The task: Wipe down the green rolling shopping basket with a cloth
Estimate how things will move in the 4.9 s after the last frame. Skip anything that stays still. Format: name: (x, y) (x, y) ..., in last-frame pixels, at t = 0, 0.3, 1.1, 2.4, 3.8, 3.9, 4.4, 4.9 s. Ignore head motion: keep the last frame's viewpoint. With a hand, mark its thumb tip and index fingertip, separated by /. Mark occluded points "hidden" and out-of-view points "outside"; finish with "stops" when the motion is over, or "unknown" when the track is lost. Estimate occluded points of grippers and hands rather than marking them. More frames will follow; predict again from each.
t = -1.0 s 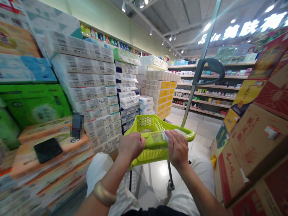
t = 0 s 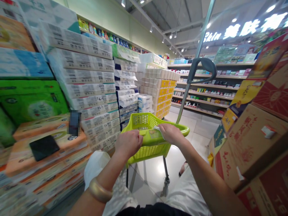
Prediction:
white cloth: (158, 128) (166, 131) (166, 132) (166, 142) (170, 144) (170, 143) (164, 144) (172, 147)
left hand: (139, 135)/(137, 139) (139, 135)/(137, 140) (129, 132)/(128, 137) (143, 132)/(145, 132) (143, 133)/(146, 133) (144, 133)/(146, 133) (144, 132)/(146, 133) (146, 132)/(148, 133)
right hand: (158, 126)/(158, 132) (145, 130)/(147, 136) (166, 132)/(169, 139) (168, 141)/(167, 147) (175, 144)/(168, 147) (176, 142)/(169, 146) (168, 136)/(165, 144) (181, 142)/(171, 136)

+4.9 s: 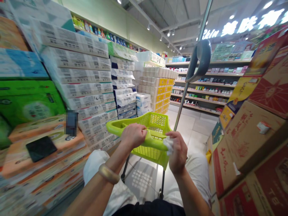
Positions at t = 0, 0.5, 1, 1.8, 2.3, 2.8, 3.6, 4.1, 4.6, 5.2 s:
white cloth: (168, 145) (180, 133) (176, 141) (164, 143) (164, 142) (166, 141) (160, 143) (160, 144) (160, 144) (171, 144)
right hand: (177, 139)/(167, 134) (180, 134)/(183, 125) (172, 154)/(179, 127) (163, 149)/(157, 141) (162, 144)/(158, 140) (164, 143)/(161, 140) (160, 145)/(157, 141) (160, 148)/(156, 144) (160, 148)/(157, 144) (173, 145)/(170, 142)

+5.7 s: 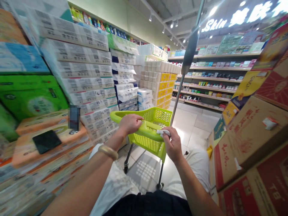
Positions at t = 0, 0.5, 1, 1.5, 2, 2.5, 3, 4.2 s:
green rolling shopping basket: (150, 129) (149, 128) (148, 127) (145, 124) (146, 126) (143, 127) (144, 128) (142, 127)
white cloth: (164, 133) (161, 129) (170, 121) (167, 111) (159, 112) (149, 113) (147, 115) (146, 39)
left hand: (139, 121)/(143, 121) (138, 118)/(142, 118) (143, 118)/(143, 117) (163, 131)/(155, 133) (145, 128)/(142, 130) (141, 113)/(144, 104) (141, 116)/(145, 108) (137, 82)/(134, 61)
right hand: (164, 133)/(161, 133) (163, 129)/(160, 129) (172, 116)/(170, 116) (169, 102)/(165, 103) unknown

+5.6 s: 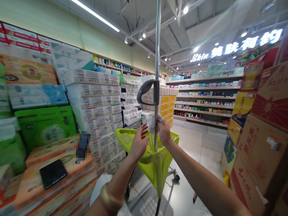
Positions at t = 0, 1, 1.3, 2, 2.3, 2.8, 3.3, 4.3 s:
white cloth: (159, 119) (152, 148) (158, 157) (152, 159) (153, 159) (151, 160) (150, 159) (149, 158)
left hand: (148, 139)/(147, 124) (142, 155)/(144, 148) (145, 160)/(142, 151) (145, 159)/(140, 157) (146, 160)/(141, 158) (145, 161)/(140, 159) (142, 161)/(139, 159) (138, 157)/(136, 159)
right hand: (158, 120)/(155, 119) (155, 153)/(150, 147) (143, 166)/(140, 154) (146, 167)/(148, 155) (144, 166)/(143, 166) (151, 163)/(148, 153) (151, 165)/(147, 158) (151, 161)/(147, 157)

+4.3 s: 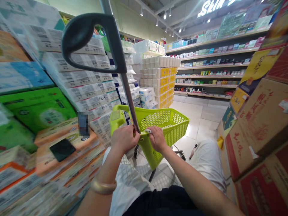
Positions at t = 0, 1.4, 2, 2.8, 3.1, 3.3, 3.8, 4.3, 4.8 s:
white cloth: (148, 131) (145, 133) (139, 132) (147, 130) (139, 131) (149, 130) (145, 131) (147, 131) (144, 132)
left hand: (136, 132)/(135, 133) (134, 131)/(132, 132) (133, 130)/(131, 131) stops
right hand: (150, 134)/(146, 131) (146, 138)/(140, 131) (140, 137)/(134, 130) (148, 132)/(144, 129) (141, 135)/(137, 130) (151, 132)/(146, 129) (148, 134)/(143, 129) stops

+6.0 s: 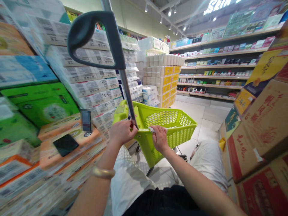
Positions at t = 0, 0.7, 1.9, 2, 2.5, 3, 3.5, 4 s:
white cloth: (152, 130) (149, 130) (146, 129) (143, 130) (144, 130) (150, 130) (158, 130) (156, 130)
left hand: (134, 126)/(132, 128) (134, 126)/(132, 127) (134, 126)/(132, 128) (134, 126)/(132, 128) (134, 126)/(132, 128) (135, 126)/(133, 128) (129, 126)/(129, 124) (144, 135)/(144, 131)
right hand: (153, 134)/(149, 128) (151, 133)/(146, 127) (149, 133)/(144, 128) (144, 134)/(139, 128) (147, 134)/(143, 128) (152, 133)/(148, 128) (160, 134)/(156, 129) (157, 133)/(154, 129)

